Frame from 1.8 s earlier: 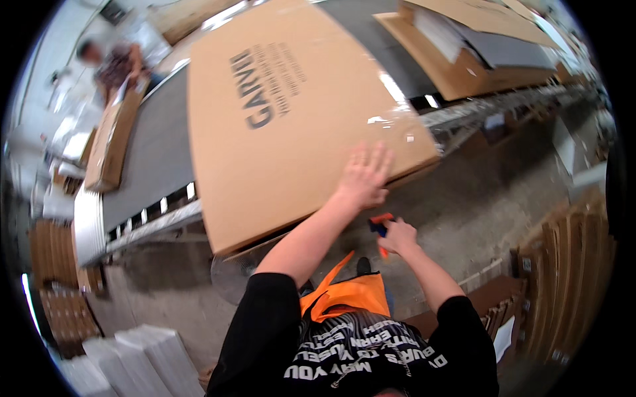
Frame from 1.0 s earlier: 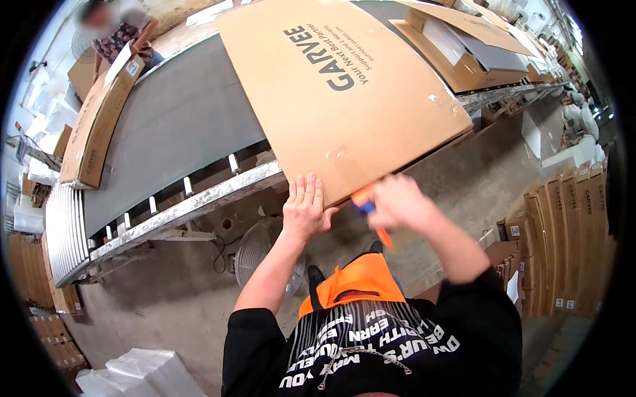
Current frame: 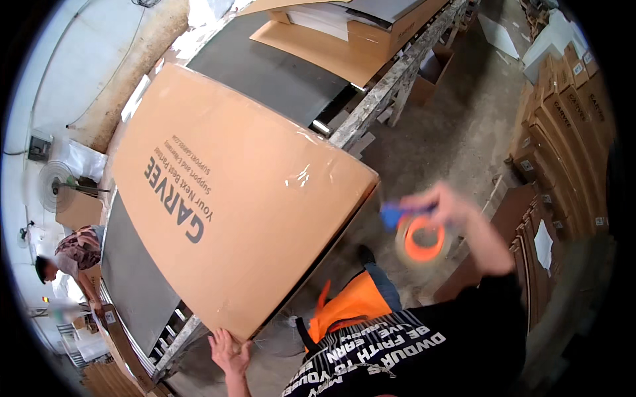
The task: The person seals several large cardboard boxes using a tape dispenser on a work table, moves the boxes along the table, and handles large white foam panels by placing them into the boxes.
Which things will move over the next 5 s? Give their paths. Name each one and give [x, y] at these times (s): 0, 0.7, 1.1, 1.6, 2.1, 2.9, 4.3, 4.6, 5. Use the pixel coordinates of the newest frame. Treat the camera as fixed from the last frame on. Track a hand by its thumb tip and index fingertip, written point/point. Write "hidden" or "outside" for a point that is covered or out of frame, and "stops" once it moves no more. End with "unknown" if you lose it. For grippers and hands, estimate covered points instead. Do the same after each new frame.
large GARVEE cardboard box: [234, 194] [217, 233] [207, 299] [215, 306] [220, 318] [228, 275] [253, 212] [199, 238] [180, 233]
blue and orange tape dispenser: [415, 230] [300, 290] [244, 350] [250, 341] [226, 335] [389, 299] [360, 272] [350, 230] [311, 315]
left hand: [245, 338]/[221, 324] [308, 265]/[307, 256] [249, 342]/[251, 335] [234, 347]/[246, 347] [237, 356]/[244, 352] [300, 315]/[318, 299] [337, 244]/[305, 219] [246, 329]/[226, 326] [188, 330]/[178, 322]
right hand: [418, 229]/[393, 211] [293, 323]/[300, 294] [237, 377]/[239, 360] [247, 365]/[246, 349] [229, 359]/[230, 349] [385, 324]/[396, 306] [392, 271]/[376, 236] [358, 264]/[345, 226] [282, 341]/[266, 313]

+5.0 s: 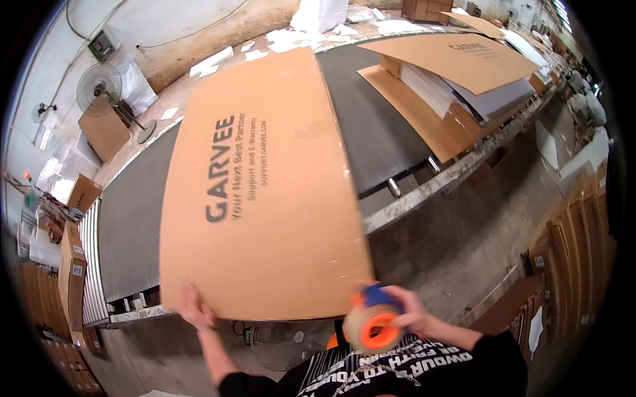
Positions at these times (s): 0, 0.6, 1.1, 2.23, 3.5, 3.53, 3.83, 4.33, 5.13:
large GARVEE cardboard box: [260, 184] [218, 182] [230, 145] [221, 189] [234, 254] [234, 262] [213, 305] [208, 272] [200, 248]
blue and orange tape dispenser: [375, 320] [253, 194] [192, 243] stops
left hand: [202, 301]/[190, 286] [214, 304]/[199, 296] [251, 228]/[236, 225] [242, 291]/[223, 277] [237, 304]/[209, 292] [239, 312]/[210, 298] [269, 378]/[224, 349] [232, 354]/[224, 337] [261, 333]/[234, 319]
right hand: [387, 324]/[369, 292] [260, 194]/[247, 172] [327, 67]/[339, 70] [294, 293]/[285, 273] [324, 145]/[335, 146] [331, 158]/[341, 158] [351, 279]/[360, 268] [345, 282]/[354, 257] [359, 239]/[344, 227]

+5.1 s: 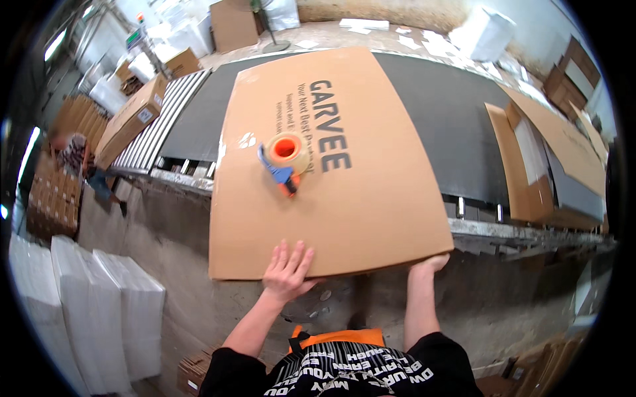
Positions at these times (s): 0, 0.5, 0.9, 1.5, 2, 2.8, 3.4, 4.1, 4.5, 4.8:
large GARVEE cardboard box: [320, 167] [299, 148] [295, 147] [300, 147] [296, 147] [269, 151] [286, 146] [299, 134] [267, 155] [251, 154]
blue and orange tape dispenser: [284, 161] [310, 148] [418, 143] [433, 242] [373, 292] [273, 275] [421, 204] [330, 230] [200, 256] [198, 221]
left hand: [321, 273]/[311, 246] [347, 251]/[338, 220] [334, 242]/[323, 209] [362, 229]/[362, 188] [279, 258]/[285, 217] [226, 245]/[218, 222] [196, 251]/[189, 226] [385, 200]/[381, 191] [252, 229]/[258, 226] [210, 235]/[221, 233]
right hand: [446, 242]/[440, 226] [297, 137]/[293, 142] [418, 149]/[418, 136] [424, 233]/[425, 226] [364, 290]/[368, 280] [249, 281]/[253, 271] [436, 196]/[426, 192] [343, 232]/[353, 211] [196, 259]/[215, 246] [190, 217]/[203, 212]

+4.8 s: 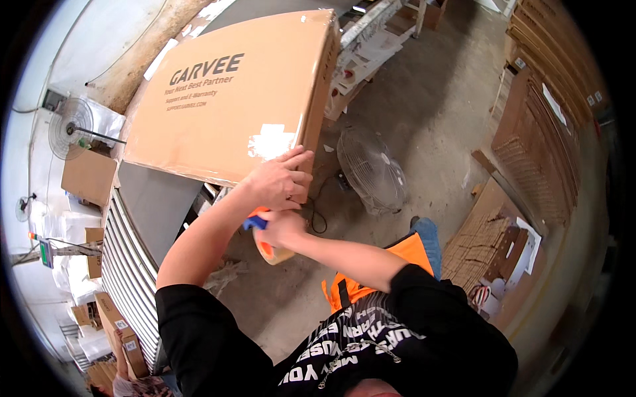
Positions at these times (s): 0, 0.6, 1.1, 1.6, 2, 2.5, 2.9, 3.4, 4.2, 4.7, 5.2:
large GARVEE cardboard box: [238, 99] [251, 103] [242, 110] [249, 93] [244, 81] [270, 7] outside outside outside stops
blue and orange tape dispenser: [268, 235] [295, 253] [324, 209] [255, 259] [393, 169] [360, 49] [303, 12] [345, 82] [462, 23] outside outside
left hand: [296, 209]/[300, 194] [292, 217]/[295, 161] [276, 218]/[296, 178] [279, 227]/[297, 206] [311, 107]/[315, 87] [334, 51]/[296, 21] [350, 37]/[297, 21] [332, 46]/[301, 22] outside outside outside
right hand: [260, 235]/[262, 221] [304, 252]/[297, 224] [337, 212]/[329, 189] [266, 266]/[252, 251] [402, 174]/[389, 161] [359, 39]/[338, 42] [302, 4]/[287, 11] [369, 73]/[357, 77] [465, 15]/[467, 13] outside outside

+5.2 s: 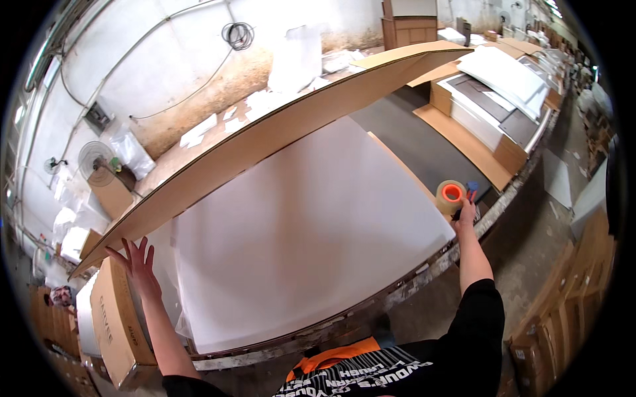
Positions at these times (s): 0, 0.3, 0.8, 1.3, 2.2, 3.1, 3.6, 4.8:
blue and orange tape dispenser: [455, 198] [437, 187] [429, 184] [429, 184] [429, 184] [429, 184] [429, 184] [485, 218]
large GARVEE cardboard box: [298, 223] [302, 210] [273, 217] [267, 238] [273, 260] [313, 218] [362, 194] [259, 252]
left hand: [127, 244]/[109, 246] [108, 215]/[91, 222] [139, 181]/[115, 166] [229, 347]/[213, 320] [248, 364]/[249, 358] [288, 314]/[293, 276] [356, 283]/[366, 244] [345, 311]/[361, 268]
right hand: [462, 197]/[463, 194] [413, 184]/[423, 167] [377, 209]/[388, 185] [326, 325]/[318, 292] [322, 319]/[313, 302] [371, 253]/[371, 241] [393, 236]/[396, 233] [494, 218]/[486, 215]

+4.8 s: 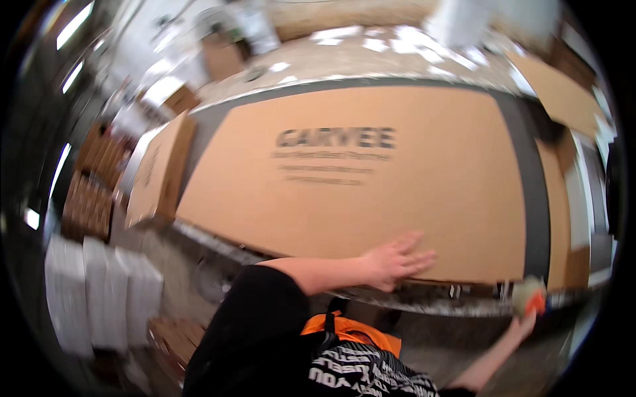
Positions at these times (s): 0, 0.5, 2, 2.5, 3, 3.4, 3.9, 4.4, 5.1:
blue and orange tape dispenser: [532, 298] [453, 250] [250, 229] [229, 264] [165, 199] [174, 239] [165, 241] [162, 241] [197, 230]
large GARVEE cardboard box: [358, 184] [331, 181] [283, 188] [261, 184] [229, 182] [229, 187] [220, 188] stops
left hand: [391, 283]/[431, 259] [401, 293]/[416, 245] [248, 239]/[256, 223] [224, 238]/[231, 224] [187, 221]/[186, 203] [187, 220]/[186, 202] [170, 207]/[175, 199] [178, 231]/[179, 233] [173, 208]/[172, 212]
right hand: [536, 304]/[533, 295] [468, 250]/[471, 226] [258, 227]/[270, 222] [234, 271]/[246, 265] [169, 198]/[176, 186] [179, 238]/[187, 236] [180, 260]/[173, 240] [185, 259]/[169, 244] [213, 246]/[205, 230]

